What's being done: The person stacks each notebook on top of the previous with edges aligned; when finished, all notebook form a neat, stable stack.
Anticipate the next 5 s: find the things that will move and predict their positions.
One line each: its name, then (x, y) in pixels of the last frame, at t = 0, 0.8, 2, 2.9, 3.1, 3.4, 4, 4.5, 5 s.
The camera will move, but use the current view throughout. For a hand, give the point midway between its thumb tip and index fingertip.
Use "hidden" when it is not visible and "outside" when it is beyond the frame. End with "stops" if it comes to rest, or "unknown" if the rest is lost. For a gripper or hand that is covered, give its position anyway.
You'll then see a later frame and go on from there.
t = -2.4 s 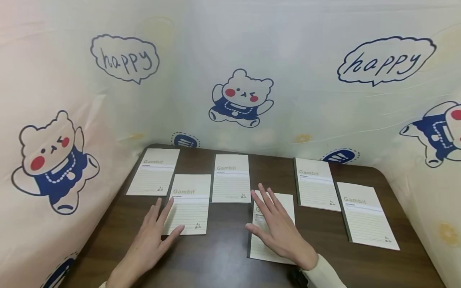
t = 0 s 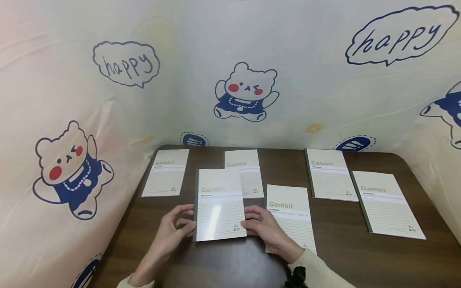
white Gambit notebook: (220, 204) (284, 212) (287, 221) (288, 221) (289, 217) stops
white Gambit notebook: (245, 169) (245, 169) (245, 169) (245, 169) (245, 169) (245, 169) (243, 173) (237, 175) (236, 176)
left hand: (188, 215) (251, 220) (257, 228) (256, 225) (249, 218) (225, 201) (226, 206) (220, 209) (210, 196)
right hand: (234, 218) (298, 228) (303, 239) (304, 225) (297, 215) (270, 205) (241, 207) (235, 210) (244, 198)

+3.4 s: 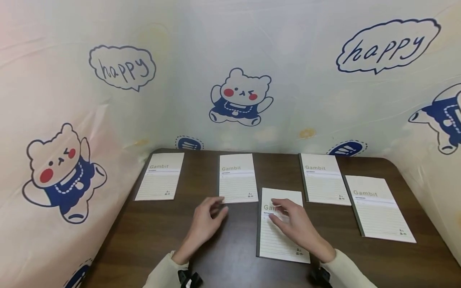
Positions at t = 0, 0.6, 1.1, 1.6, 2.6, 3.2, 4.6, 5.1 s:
white Gambit notebook: (238, 178) (238, 176) (232, 178) (231, 179) (224, 185) (229, 187) (286, 218) (286, 221)
left hand: (220, 205) (221, 210) (214, 212) (205, 199) (196, 203) (199, 206) (253, 240) (254, 243)
right hand: (264, 209) (236, 211) (230, 214) (238, 202) (237, 204) (242, 208) (301, 244) (302, 248)

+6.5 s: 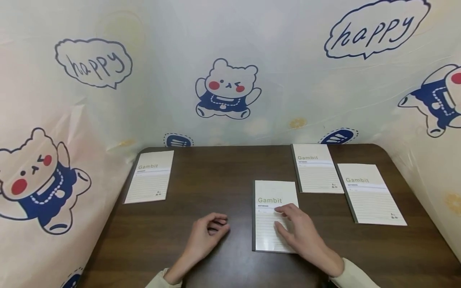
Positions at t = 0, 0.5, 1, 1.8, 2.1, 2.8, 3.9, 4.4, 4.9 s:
white Gambit notebook: (149, 177) (149, 177) (149, 177) (150, 176) (153, 179) (175, 191) (176, 192) (176, 196) (181, 204)
left hand: (222, 224) (167, 211) (137, 202) (138, 201) (142, 207) (164, 226) (147, 208) (144, 210) (148, 217)
right hand: (269, 218) (216, 222) (181, 218) (152, 211) (159, 215) (185, 233) (189, 211) (194, 209) (196, 217)

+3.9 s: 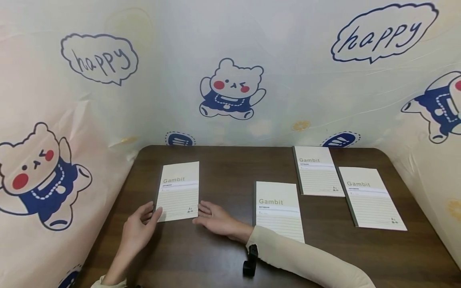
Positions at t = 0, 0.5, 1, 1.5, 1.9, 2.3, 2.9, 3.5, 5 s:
white Gambit notebook: (178, 191) (178, 195) (182, 203) (196, 200) (227, 200) (256, 206) (283, 215) (282, 216) (285, 221)
left hand: (148, 206) (145, 209) (149, 216) (163, 216) (194, 217) (224, 221) (251, 228) (251, 228) (273, 217)
right hand: (190, 211) (195, 209) (197, 217) (211, 213) (241, 215) (270, 220) (297, 231) (296, 233) (313, 212)

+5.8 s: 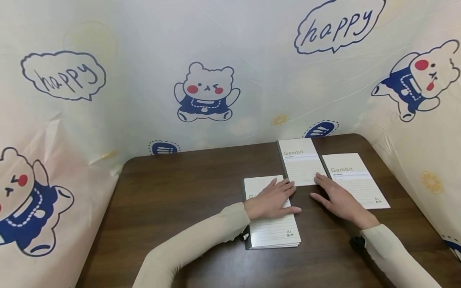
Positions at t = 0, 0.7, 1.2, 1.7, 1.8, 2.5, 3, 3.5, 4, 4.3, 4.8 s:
white Gambit notebook: (302, 162) (303, 165) (304, 167) (305, 167) (305, 167) (307, 166) (308, 164) (308, 165) (310, 165) (309, 163) (294, 169)
left hand: (292, 198) (292, 203) (297, 204) (289, 173) (285, 167) (278, 154) (279, 157) (280, 163) (281, 163) (279, 162) (264, 170)
right hand: (307, 186) (308, 191) (310, 195) (324, 189) (326, 190) (327, 185) (320, 181) (321, 180) (323, 179) (322, 177) (309, 184)

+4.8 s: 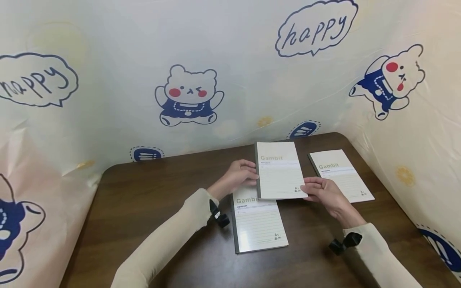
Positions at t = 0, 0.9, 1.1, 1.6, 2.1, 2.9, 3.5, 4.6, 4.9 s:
white Gambit notebook: (279, 170) (259, 209) (257, 211) (257, 213) (257, 213) (260, 209) stops
left hand: (250, 172) (228, 213) (227, 215) (227, 216) (226, 218) (246, 204) (299, 202) (329, 213) (324, 215)
right hand: (295, 184) (276, 224) (275, 225) (274, 229) (274, 230) (298, 209) (344, 193) (352, 199) (347, 203)

